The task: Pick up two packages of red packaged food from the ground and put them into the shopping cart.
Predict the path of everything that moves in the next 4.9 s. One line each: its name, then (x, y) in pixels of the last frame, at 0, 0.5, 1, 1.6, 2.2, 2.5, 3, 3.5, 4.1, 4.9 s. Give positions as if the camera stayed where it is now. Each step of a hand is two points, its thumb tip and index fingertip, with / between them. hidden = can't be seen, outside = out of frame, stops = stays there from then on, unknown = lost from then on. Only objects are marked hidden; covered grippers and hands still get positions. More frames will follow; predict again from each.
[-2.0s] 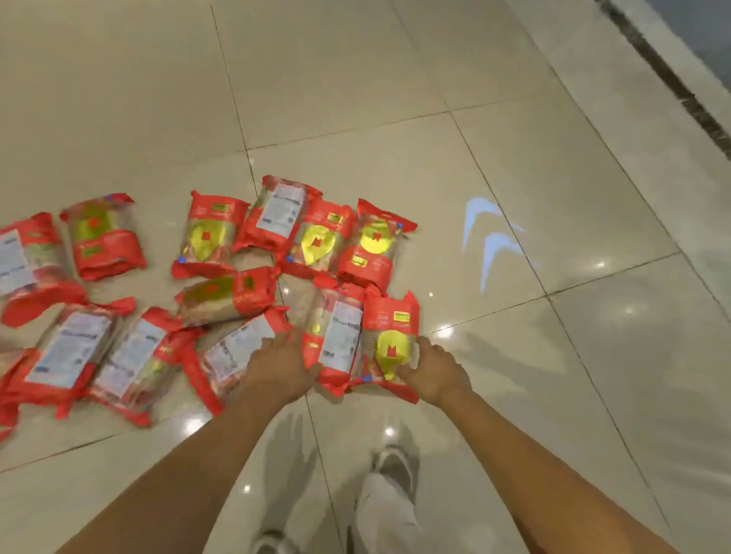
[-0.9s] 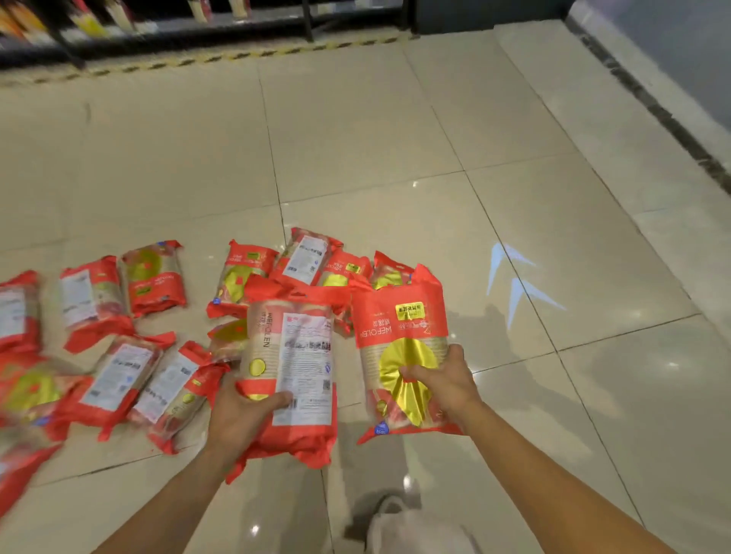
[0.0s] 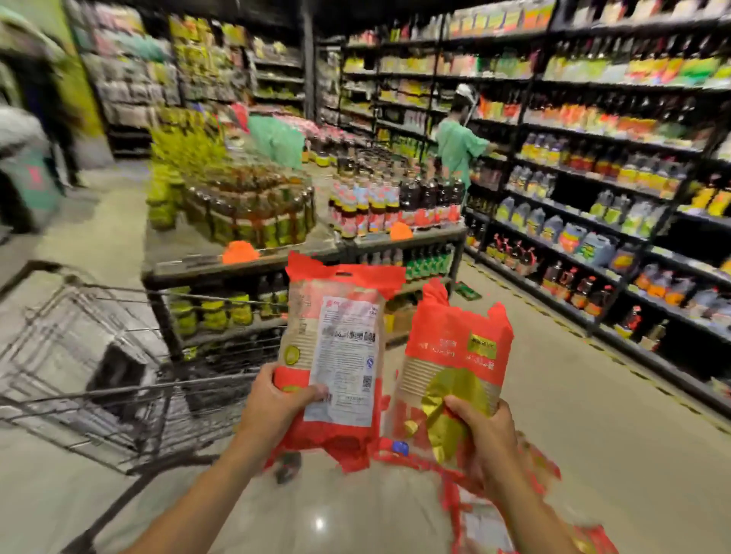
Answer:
red food package: (333, 359) (111, 365) (110, 333) (157, 392) (174, 415) (169, 394) hidden hidden hidden hidden
red food package: (449, 383) (242, 342) (205, 302) (216, 381) (221, 393) (206, 370) (212, 374) stops
left hand: (331, 391)/(297, 370) (93, 374)/(53, 375) (110, 307)/(77, 317) (150, 351)/(132, 363) (148, 384)/(141, 384) (162, 348)/(158, 337) (261, 286)/(266, 266) (489, 411)/(514, 378) outside outside
right hand: (444, 406)/(465, 397) (220, 348)/(253, 342) (189, 289)/(208, 300) (193, 358)/(221, 369) (208, 371)/(222, 375) (201, 336)/(221, 333) (281, 289)/(311, 288) (523, 452)/(596, 461) outside outside

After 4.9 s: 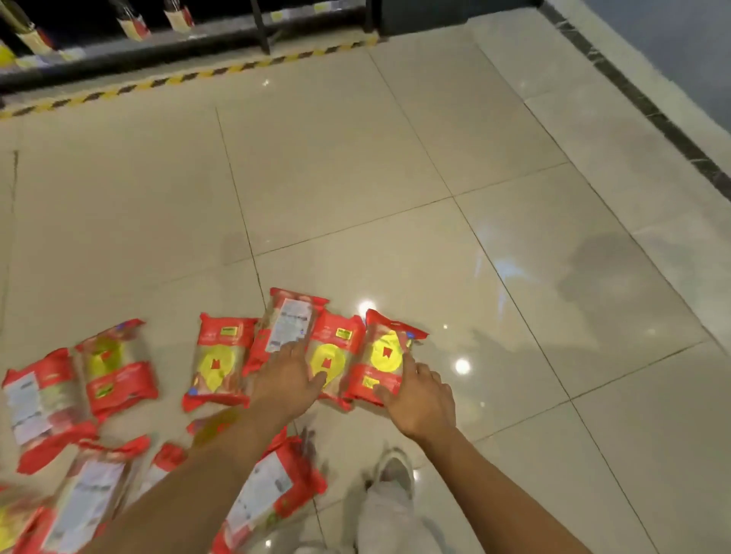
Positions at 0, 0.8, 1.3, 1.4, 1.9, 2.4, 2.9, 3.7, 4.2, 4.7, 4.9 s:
red food package: (331, 358) (341, 372) (286, 359) (236, 357) hidden hidden hidden hidden hidden hidden hidden
red food package: (383, 359) (393, 374) (373, 352) (354, 341) hidden hidden hidden hidden hidden hidden hidden
left hand: (325, 368)/(302, 339) (340, 383)/(315, 375) (292, 380)/(258, 368) (234, 396)/(193, 385) unknown
right hand: (376, 381)/(406, 348) (386, 379)/(416, 358) (364, 370)/(403, 321) (340, 368)/(391, 296) unknown

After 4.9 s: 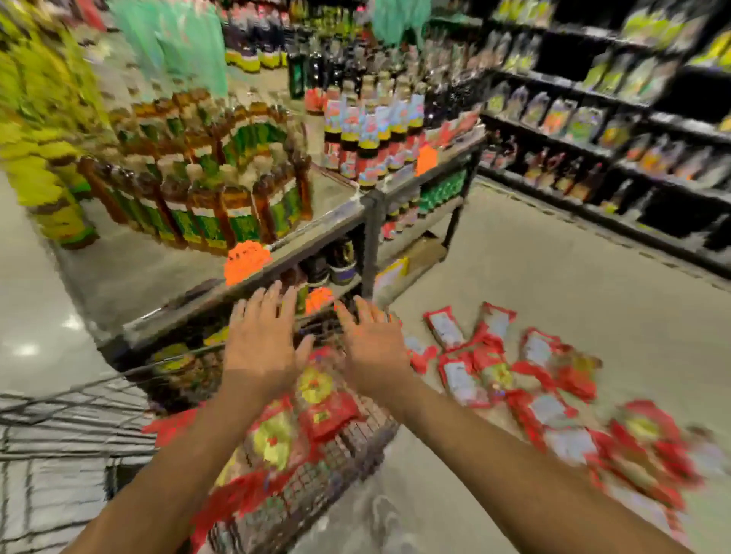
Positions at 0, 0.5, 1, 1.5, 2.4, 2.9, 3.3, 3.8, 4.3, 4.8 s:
red food package: (640, 468) (640, 468) (640, 468) (640, 468) (654, 483) outside outside outside outside (233, 493)
red food package: (645, 511) (645, 511) (645, 511) (645, 511) (650, 524) outside outside outside (547, 515) (358, 416)
left hand: (312, 334)/(290, 286) outside outside outside (642, 496)/(657, 479) (728, 467)/(712, 439) outside outside outside (238, 494)/(205, 470)
right hand: (328, 363)/(345, 315) outside outside outside (653, 520)/(649, 542) outside outside outside (562, 514)/(526, 466) (349, 405)/(351, 384)

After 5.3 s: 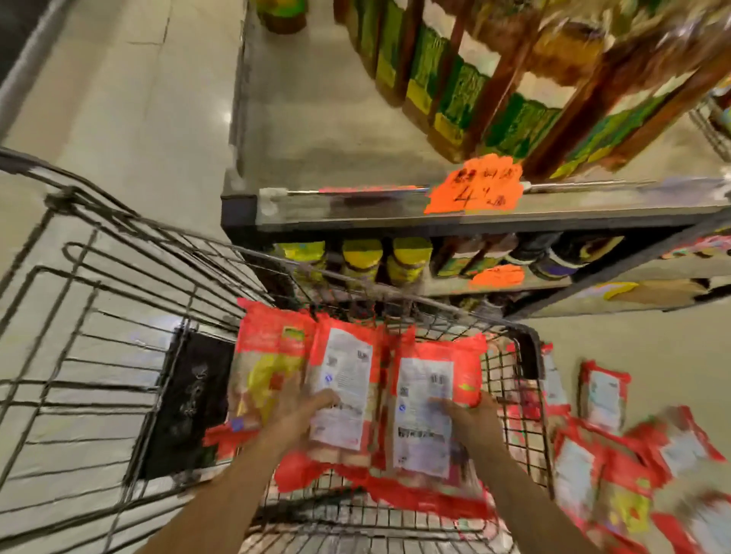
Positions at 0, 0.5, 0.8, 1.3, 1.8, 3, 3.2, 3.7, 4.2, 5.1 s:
red food package: (429, 417) (425, 405) (424, 391) stops
left hand: (346, 402)/(330, 382) (322, 397)/(307, 369) (352, 435)/(341, 363) unknown
right hand: (424, 406)/(447, 398) (428, 397)/(457, 382) (393, 453)/(441, 400) outside unknown

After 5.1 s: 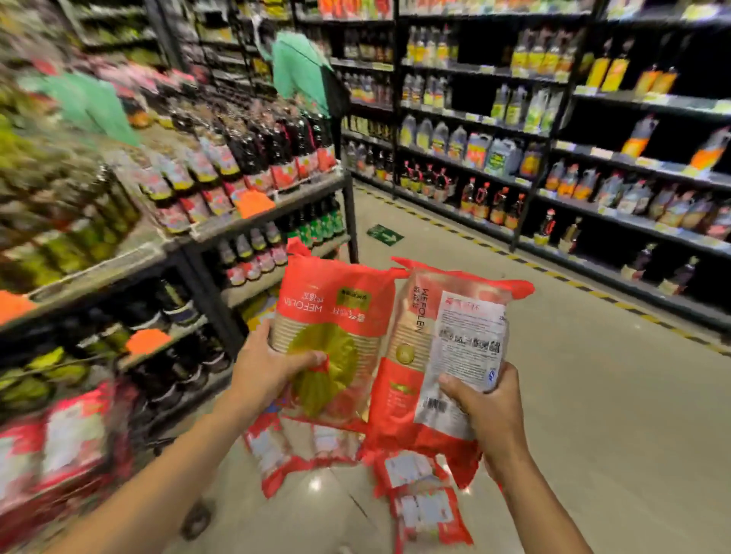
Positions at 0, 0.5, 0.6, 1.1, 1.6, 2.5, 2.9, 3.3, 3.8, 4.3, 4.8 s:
red food package: (331, 339) outside outside outside outside outside outside stops
red food package: (445, 360) (104, 417) (20, 443) outside (20, 466) (4, 468) (25, 453) stops
left hand: (331, 366)/(300, 333) outside outside outside outside outside outside outside outside outside (329, 455)/(351, 416)
right hand: (436, 385)/(474, 367) (34, 460)/(90, 408) outside outside outside/(8, 445) outside outside outside outside outside (354, 475)/(401, 462)

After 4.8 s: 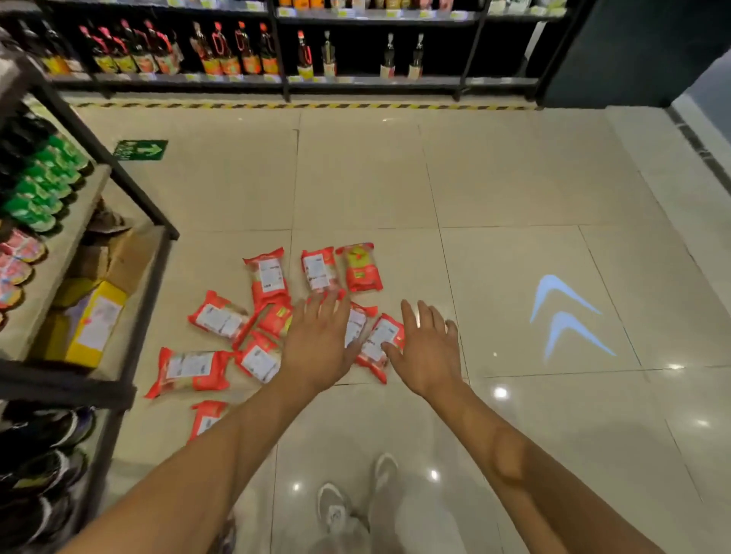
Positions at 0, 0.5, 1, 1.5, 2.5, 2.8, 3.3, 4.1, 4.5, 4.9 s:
red food package: (355, 326) (355, 326) (347, 332) (338, 320) outside outside outside outside outside outside
red food package: (382, 344) (382, 344) (383, 338) (378, 320) outside outside outside outside outside outside
left hand: (354, 343)/(341, 302) (345, 304)/(339, 283) (345, 326)/(331, 321) (338, 311)/(324, 307) outside unknown
right hand: (386, 337)/(407, 297) (371, 320)/(390, 308) (379, 344)/(382, 342) (371, 316)/(389, 314) outside outside outside outside unknown

